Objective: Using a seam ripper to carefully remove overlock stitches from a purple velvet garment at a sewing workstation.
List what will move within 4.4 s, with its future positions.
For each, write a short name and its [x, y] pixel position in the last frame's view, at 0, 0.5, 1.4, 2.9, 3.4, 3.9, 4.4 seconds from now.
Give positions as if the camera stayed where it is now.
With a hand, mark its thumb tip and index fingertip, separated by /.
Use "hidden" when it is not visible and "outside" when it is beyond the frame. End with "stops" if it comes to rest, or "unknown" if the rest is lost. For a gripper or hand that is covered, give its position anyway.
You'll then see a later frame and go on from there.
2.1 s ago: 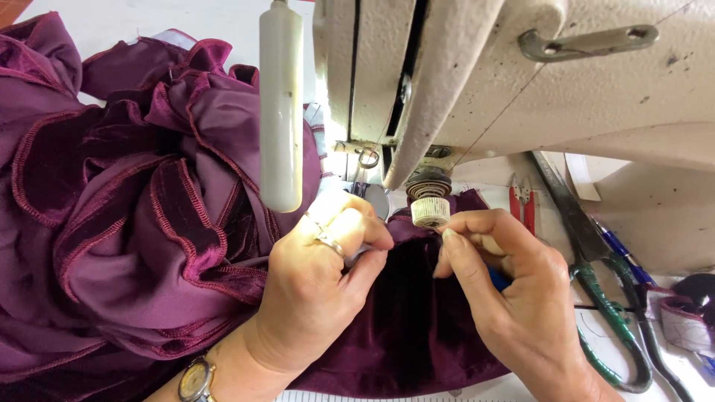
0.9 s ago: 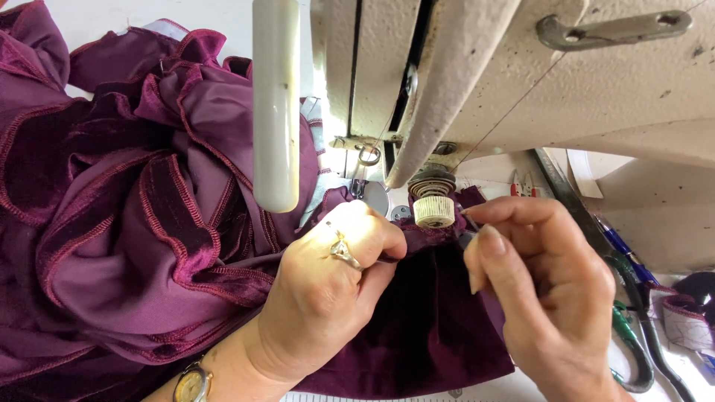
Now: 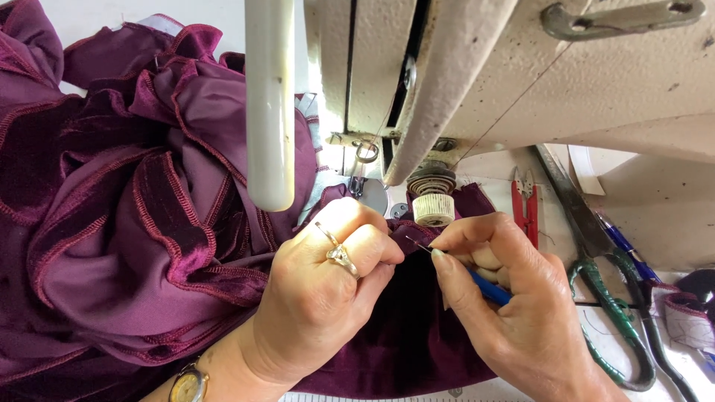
blue seam ripper: [480, 284] [472, 238] [472, 267] [486, 263] [500, 257] [454, 278] [436, 271]
left hand: [393, 239]/[390, 259] [393, 247]/[396, 264] [420, 257]/[414, 250] [396, 266]/[390, 271] [406, 277]/[409, 268] [409, 287]/[395, 287] [389, 296]/[372, 297]
right hand: [440, 263]/[447, 254] [485, 231]/[446, 225] [419, 279]/[412, 250] [446, 264]/[452, 275] [464, 254]/[466, 270] [419, 280]/[438, 300] [421, 273]/[438, 293]

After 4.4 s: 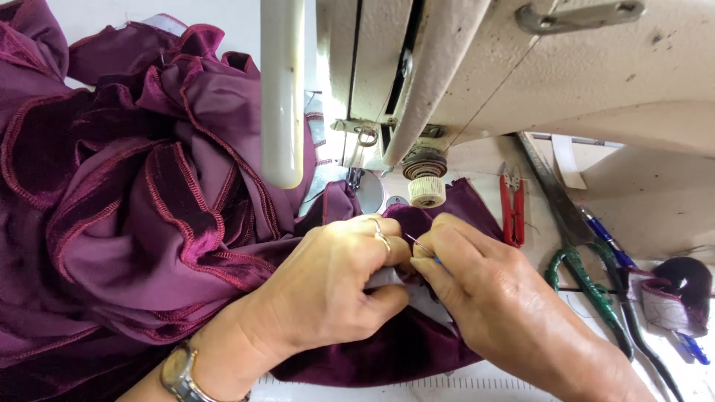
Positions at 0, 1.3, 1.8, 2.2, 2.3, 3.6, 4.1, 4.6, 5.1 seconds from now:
blue seam ripper: [433, 258] hidden [454, 281] [441, 298] [436, 304] hidden [527, 247] [598, 263] [470, 368]
purple velvet garment: [221, 237] [223, 237] [221, 240] [222, 239] [223, 240] [236, 241] [196, 237] [185, 234] [170, 244]
left hand: [389, 283]/[373, 283] [394, 327]/[421, 293] [429, 345]/[392, 338] [383, 370]/[356, 348] [378, 362]/[348, 339] [376, 356]/[343, 330] [403, 355]/[395, 326] [327, 275]/[324, 275] [262, 266]/[264, 241]
right hand: [419, 260]/[436, 280] [427, 294]/[473, 313] [410, 280]/[448, 318] [389, 324]/[464, 328] [384, 336]/[463, 331] [531, 263]/[537, 285] [504, 262]/[497, 307] [569, 193]/[518, 228] [417, 364]/[416, 364]

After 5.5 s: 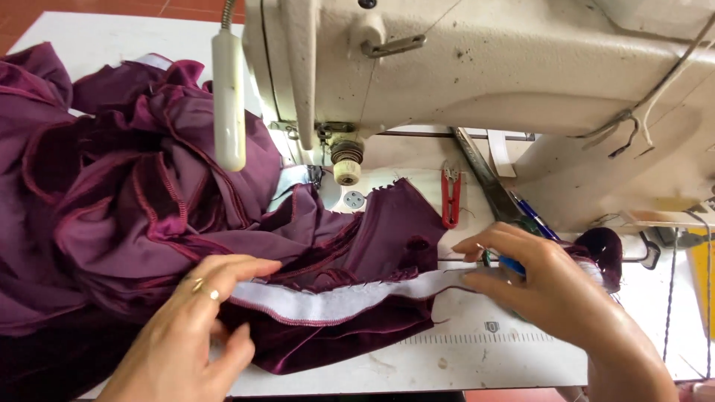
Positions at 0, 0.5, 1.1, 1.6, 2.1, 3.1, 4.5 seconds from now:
blue seam ripper: [508, 264] [503, 294] [439, 296] [484, 265] [493, 256] [491, 269] [429, 276]
purple velvet garment: [207, 234] [216, 237] [209, 244] [204, 246] [206, 246] [202, 249] [198, 246]
left hand: [240, 331]/[275, 268] [435, 320]/[427, 248] [365, 291]/[374, 254] [271, 269]/[273, 247] [149, 303]/[170, 285] [309, 311]/[315, 292] [336, 283]/[336, 273]
right hand: [465, 278]/[455, 258] [452, 305]/[460, 311] [388, 301]/[381, 260] [437, 259]/[445, 273] [461, 243]/[449, 234] [453, 258]/[453, 265] [381, 282]/[380, 282]

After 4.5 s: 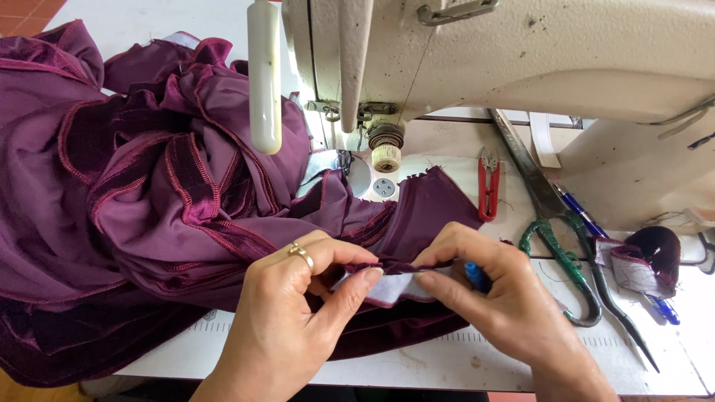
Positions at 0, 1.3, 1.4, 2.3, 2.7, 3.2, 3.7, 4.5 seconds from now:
blue seam ripper: [474, 272] [503, 252] [500, 250] [493, 254] [496, 253] [528, 221] [466, 287] [464, 288]
purple velvet garment: [232, 229] [270, 218] [271, 218] [269, 214] [271, 211] [273, 211] [268, 213] [268, 215]
left hand: [375, 274]/[374, 264] [417, 255]/[422, 259] [419, 249]/[424, 259] [409, 252]/[406, 261] [416, 244]/[424, 238] [411, 238]/[414, 248] [407, 237]/[409, 252] [404, 243]/[412, 246]
right hand: [419, 275]/[418, 275] [457, 254]/[453, 249] [459, 253]/[455, 251] [450, 260]/[457, 255] [454, 258]/[459, 254] [512, 227]/[489, 188] [440, 274]/[430, 237] [435, 275]/[424, 242]

